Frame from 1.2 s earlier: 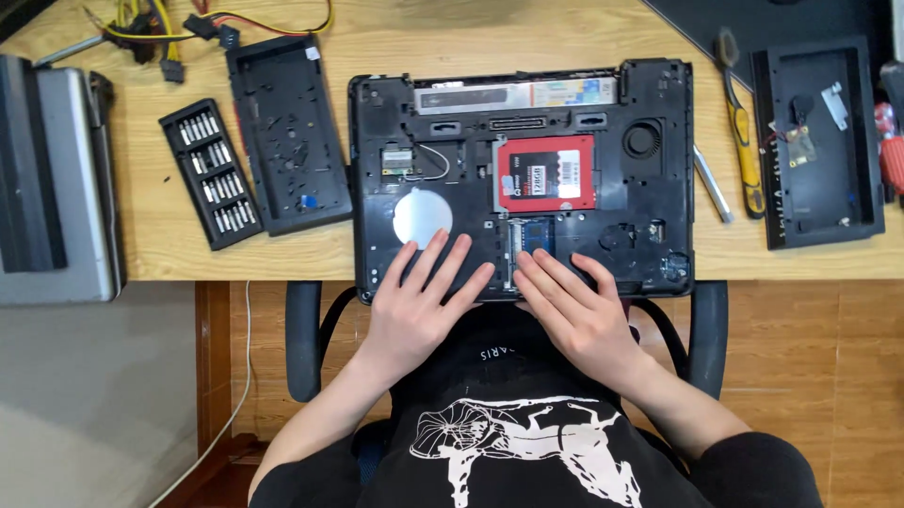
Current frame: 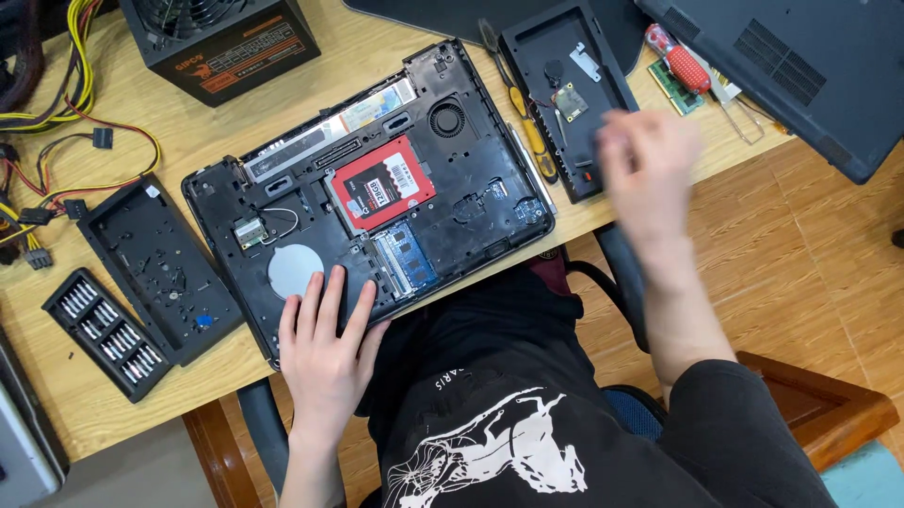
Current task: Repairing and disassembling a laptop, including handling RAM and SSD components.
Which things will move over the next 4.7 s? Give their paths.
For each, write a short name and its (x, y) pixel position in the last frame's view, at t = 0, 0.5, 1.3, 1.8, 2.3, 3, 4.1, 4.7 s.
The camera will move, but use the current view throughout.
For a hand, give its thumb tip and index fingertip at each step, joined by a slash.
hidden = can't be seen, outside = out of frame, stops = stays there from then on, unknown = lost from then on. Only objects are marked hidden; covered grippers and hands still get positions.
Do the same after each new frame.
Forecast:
green RAM module: (675, 86) (675, 86) (451, 304) (449, 310) (456, 286) (485, 268) (455, 295) (459, 286)
left hand: (381, 323)/(367, 282) (405, 327)/(394, 294) (423, 313)/(414, 303) (433, 331)/(416, 326) (397, 319)/(383, 312) (454, 372)/(430, 300) (447, 381)/(423, 296) (445, 381)/(424, 298)
right hand: (609, 139)/(613, 127) (668, 157)/(684, 157) (445, 328)/(438, 304) (457, 317)/(449, 305) (476, 279)/(471, 275) (481, 277)/(472, 272) (472, 272)/(465, 263) (461, 291)/(450, 282)

